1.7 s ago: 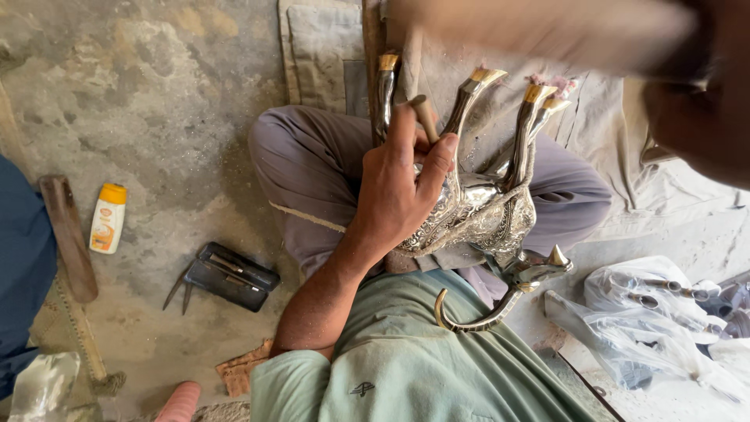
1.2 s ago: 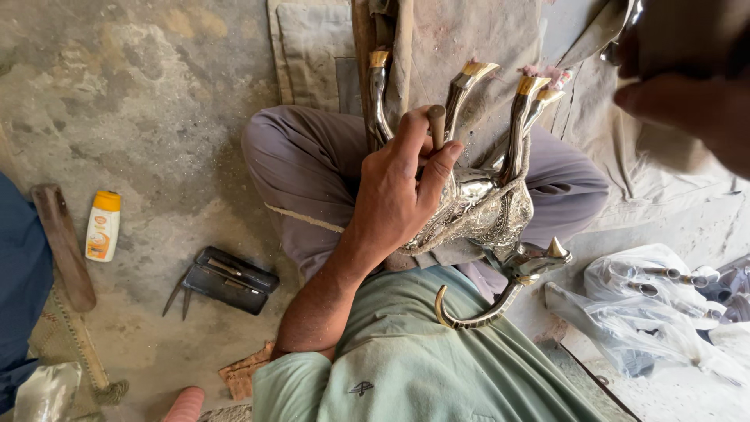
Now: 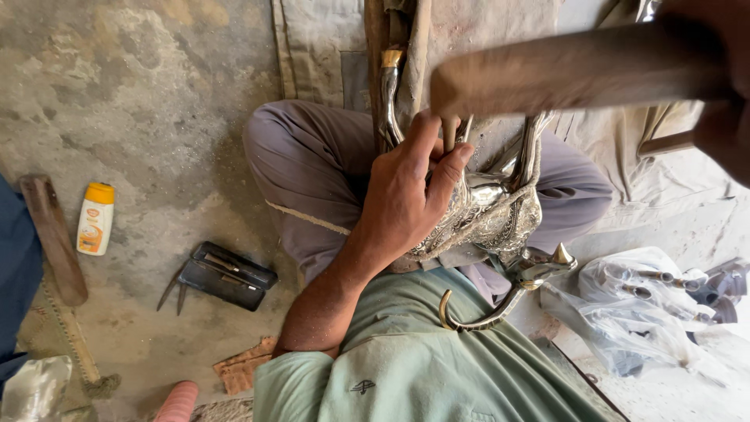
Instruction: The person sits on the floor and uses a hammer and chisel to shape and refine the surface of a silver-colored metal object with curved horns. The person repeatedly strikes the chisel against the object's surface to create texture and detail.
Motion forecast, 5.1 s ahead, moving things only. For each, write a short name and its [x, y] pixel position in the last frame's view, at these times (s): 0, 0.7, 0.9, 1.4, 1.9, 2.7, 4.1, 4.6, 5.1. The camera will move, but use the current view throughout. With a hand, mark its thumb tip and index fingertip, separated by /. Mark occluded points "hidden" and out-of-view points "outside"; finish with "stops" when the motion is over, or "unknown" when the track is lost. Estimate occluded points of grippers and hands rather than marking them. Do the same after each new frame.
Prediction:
wooden striking bat: [621, 68] [619, 84] [725, 37] [633, 87] [618, 57] [593, 7] [582, 75] [577, 189] [560, 183]
small metal chisel: [449, 134] [450, 130] [446, 138] [419, 135] [439, 129] [425, 126] [417, 129] [400, 125] [431, 112]
left hand: [465, 144]/[453, 110] [466, 151]/[455, 127] [466, 155]/[450, 139] [451, 144]/[431, 133] [464, 145]/[444, 115] [448, 144]/[427, 133] [435, 142]/[419, 131] [425, 128]/[401, 109] [457, 118]/[431, 78]
right hand: [693, 87]/[640, 30] [692, 88]/[639, 32] [694, 88]/[638, 33] [698, 84]/[639, 29] [668, 87]/[609, 36] [671, 72]/[606, 23] [610, 120]/[626, 84] [548, 208]/[568, 201] [530, 200]/[544, 200]

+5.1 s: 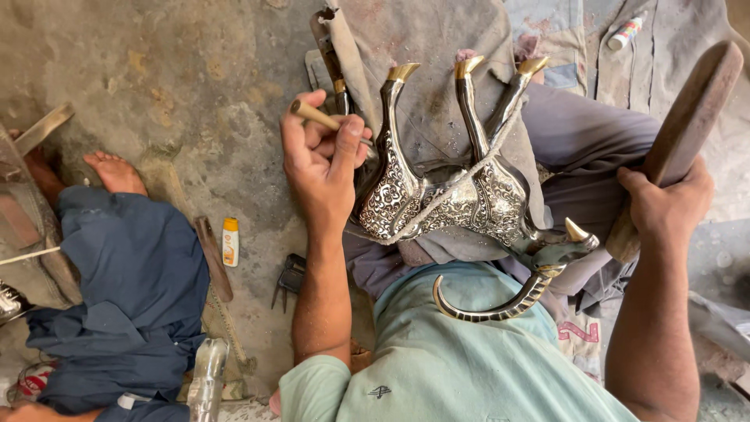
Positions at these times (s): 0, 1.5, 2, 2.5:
wooden striking bat: [676, 147] [519, 32] outside [535, 3]
small metal chisel: [328, 123] [387, 77] [399, 60] [401, 60]
left hand: [354, 121]/[323, 98] [399, 85]/[395, 52] [414, 87]/[407, 53] [415, 82]/[409, 56]
right hand: [628, 179]/[653, 175] [557, 30]/[564, 16] [575, 55]/outside [562, 9]/outside

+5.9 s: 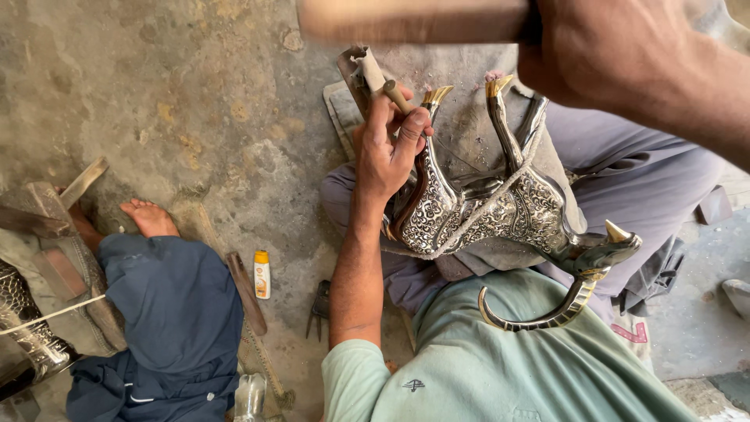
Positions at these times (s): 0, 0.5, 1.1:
wooden striking bat: [475, 19] [494, 47] [489, 57]
small metal chisel: [402, 102] [375, 116] [410, 124]
left hand: [420, 113]/[412, 97] [397, 119]/[391, 122] [428, 131]/[417, 122]
right hand: [546, 47]/[524, 18] [552, 58]/[534, 24] [529, 67]/[514, 33]

